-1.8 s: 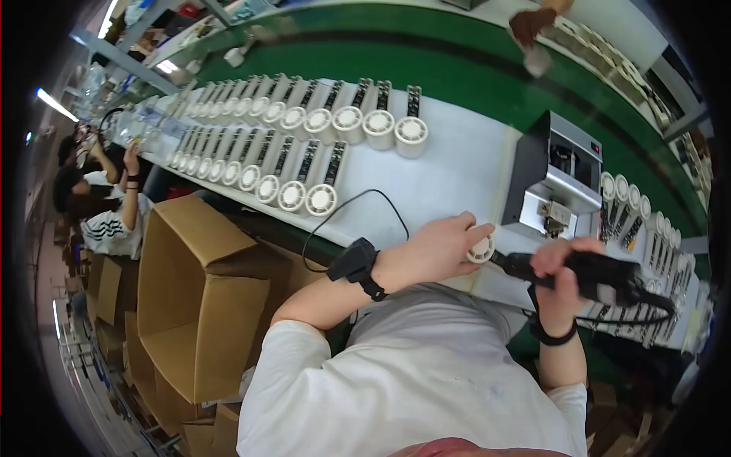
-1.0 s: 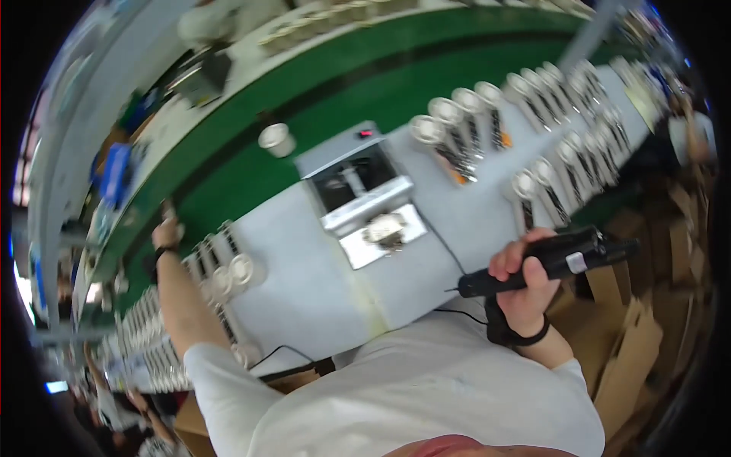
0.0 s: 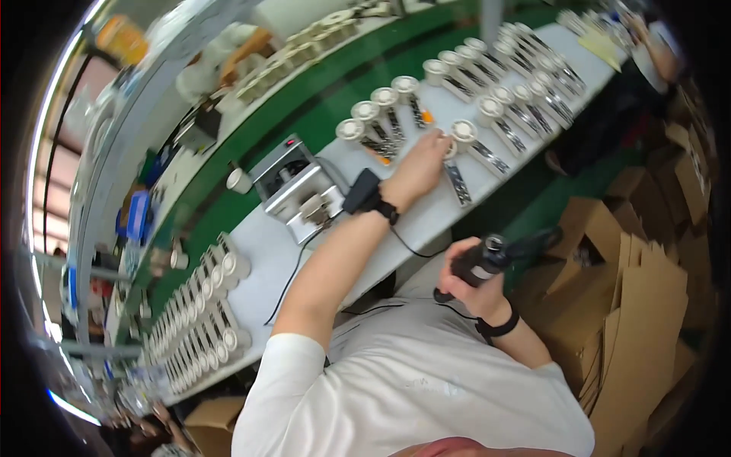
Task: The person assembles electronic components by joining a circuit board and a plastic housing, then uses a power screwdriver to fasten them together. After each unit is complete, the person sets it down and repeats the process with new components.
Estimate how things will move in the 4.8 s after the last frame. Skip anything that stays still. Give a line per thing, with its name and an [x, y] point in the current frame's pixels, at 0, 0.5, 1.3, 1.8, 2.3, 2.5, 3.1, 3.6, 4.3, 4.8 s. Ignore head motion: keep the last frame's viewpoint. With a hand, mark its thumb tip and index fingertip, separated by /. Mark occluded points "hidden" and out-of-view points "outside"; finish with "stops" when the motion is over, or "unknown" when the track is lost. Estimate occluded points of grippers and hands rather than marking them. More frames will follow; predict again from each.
black electric screwdriver: [476, 264] [466, 242] [320, 180] [308, 178] [305, 183] [299, 175] [318, 204] [315, 209] [301, 185] [311, 221]
white handheld fan with circuit board: [450, 162] [346, 270] [324, 270] [326, 269] [328, 270] [326, 269] [327, 269] [326, 269] [309, 280] [315, 279]
left hand: [436, 162]/[450, 138] [352, 280]/[330, 256] [328, 279]/[327, 267] [326, 282]/[325, 267] [330, 279]/[326, 268] [327, 281]/[325, 268] [329, 279]/[324, 269] [325, 281]/[324, 268] [320, 294]/[285, 269] [326, 293]/[294, 269]
right hand: [443, 278]/[450, 255] [472, 249]/[448, 212] [299, 184]/[299, 160] [297, 182]/[293, 168] [293, 173]/[287, 158] [278, 180]/[288, 162] [308, 206]/[303, 187] [300, 228]/[302, 220] [280, 174]/[283, 157] [307, 217]/[298, 196]

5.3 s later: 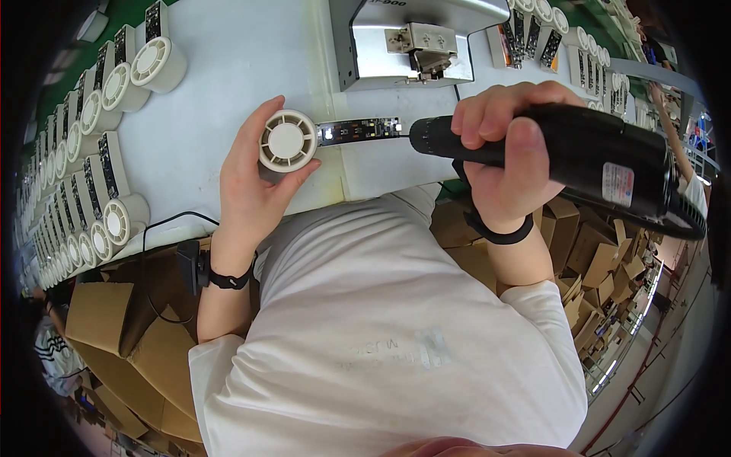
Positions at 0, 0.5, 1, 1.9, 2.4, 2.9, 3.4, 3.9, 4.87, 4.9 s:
black electric screwdriver: [548, 146] [546, 145] [574, 58] [504, 73] [488, 80] [497, 76] [493, 71] [608, 70] [502, 147] [501, 147]
right hand: [520, 130]/[530, 78] [494, 139]/[509, 81] [586, 18]/outside [319, 64]/[397, 7] [405, 57]/outside [367, 60]/[370, 29] [291, 93]/[326, 81] [590, 11]/[595, 3] [415, 146]/[434, 37] [409, 146]/[430, 38]

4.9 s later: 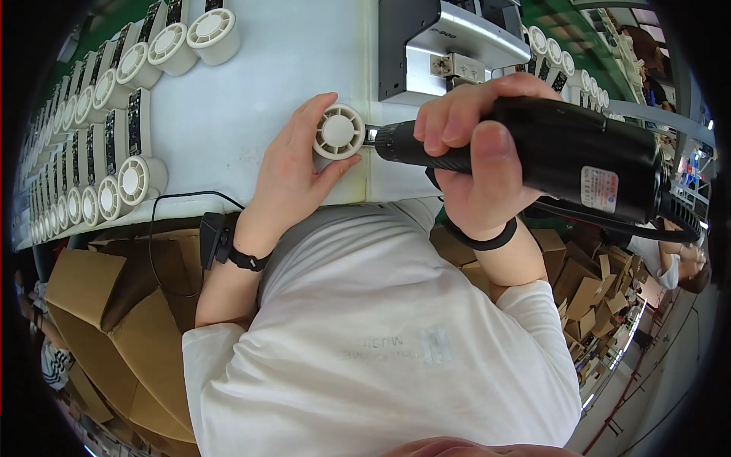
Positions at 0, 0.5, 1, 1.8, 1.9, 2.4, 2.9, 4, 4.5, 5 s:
black electric screwdriver: [531, 146] [506, 161] [482, 139] [516, 175] [514, 175] [520, 179] [517, 173] [603, 127] [591, 88] [570, 133]
white handheld fan with circuit board: [356, 133] [352, 132] [351, 142] [251, 5] [249, 2] hidden hidden [264, 6] stops
white handheld fan with circuit board and orange battery: [536, 48] [536, 48] [536, 48] [536, 48] [536, 48] [536, 48] [600, 114] [390, 129] [382, 131] [380, 130]
left hand: [351, 157]/[334, 96] [350, 154]/[336, 94] [344, 156]/[353, 99] [260, 23]/[221, 20] [259, 22]/[219, 17] [489, 11]/outside [511, 48]/[519, 27] [372, 146]/[368, 122] [371, 147]/[369, 132] [372, 147]/[368, 132]
right hand: [472, 137]/[491, 68] [419, 133]/[455, 87] [436, 131]/[464, 94] [537, 166]/[529, 158] [537, 166]/[528, 157] [534, 170]/[524, 157] [534, 163]/[524, 151] [601, 100]/[603, 78] [556, 49]/[564, 48] [547, 111]/[553, 78]

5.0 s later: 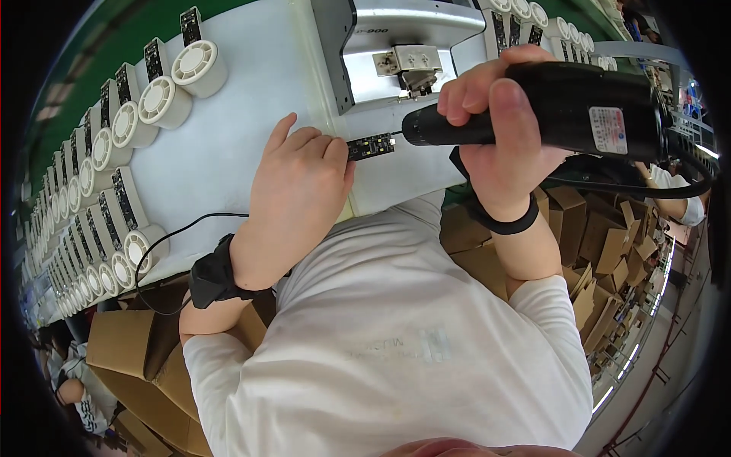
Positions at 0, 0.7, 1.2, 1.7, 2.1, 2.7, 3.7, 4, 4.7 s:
black electric screwdriver: [543, 112] [548, 128] [545, 125] [540, 144] [530, 156] [544, 141] [552, 120] [543, 119] [531, 114]
white handheld fan with circuit board and orange battery: [344, 151] [328, 154] [317, 157] [315, 158] [316, 160] [316, 156] [330, 152] stops
left hand: [345, 165]/[337, 151] [350, 163]/[351, 152] [356, 164]/[367, 141] [357, 162]/[367, 141] [360, 163]/[365, 148] [358, 163]/[366, 140] [321, 177]/[291, 126] [321, 177]/[292, 126] unknown
right hand: [509, 92]/[508, 48] [564, 110]/[556, 72] [542, 105]/[537, 60] [523, 130]/[522, 83] [483, 141]/[494, 102] [512, 123]/[517, 86] [533, 97]/[533, 65] [530, 97]/[528, 66] [494, 93]/[498, 74]

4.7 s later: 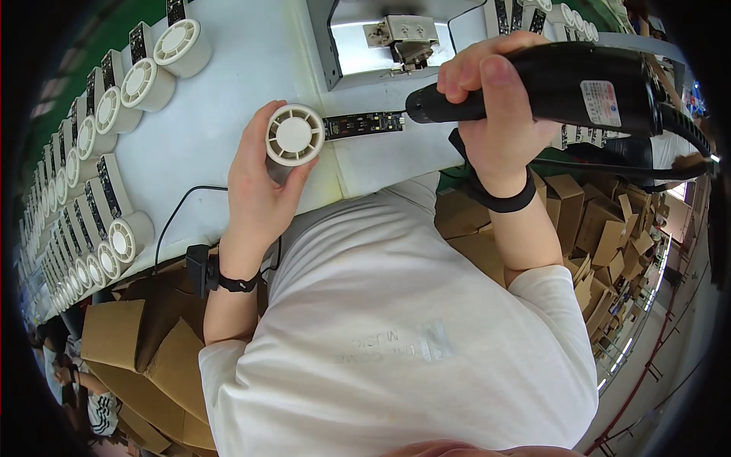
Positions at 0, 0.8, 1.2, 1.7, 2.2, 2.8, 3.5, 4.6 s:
black electric screwdriver: [537, 89] [556, 50] [507, 74] [491, 59] [481, 45] [591, 71] [544, 104] [457, 125]
right hand: [496, 65]/[500, 45] outside [374, 27]/outside [376, 105]/[427, 37] [319, 59]/[358, 23] [613, 45]/outside [549, 73]/[528, 15] [337, 135]/[374, 62]

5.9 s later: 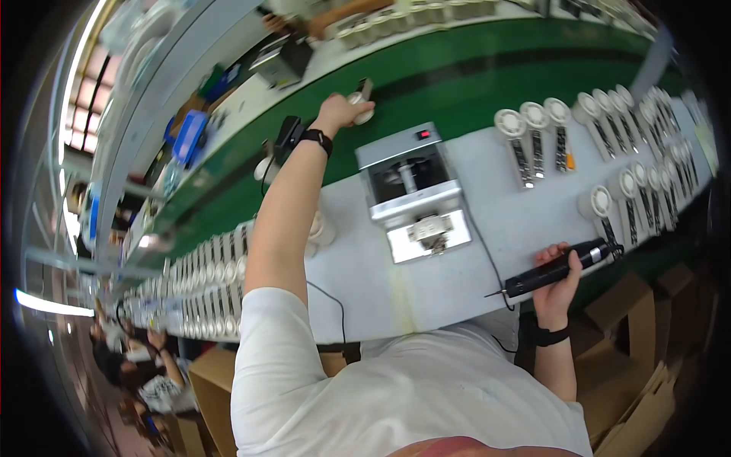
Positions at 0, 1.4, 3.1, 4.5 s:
black electric screwdriver: [556, 270] [556, 258] [488, 244] [458, 222]
white handheld fan with circuit board and orange battery: [361, 103] [351, 132] hidden hidden
white handheld fan with circuit board: [515, 137] [525, 179] hidden hidden
left hand: [372, 109]/[344, 110] [518, 189]/[520, 139] unknown
right hand: [574, 250]/[561, 247] [570, 235]/[559, 231] [470, 233]/[470, 208] [424, 204]/[435, 186]

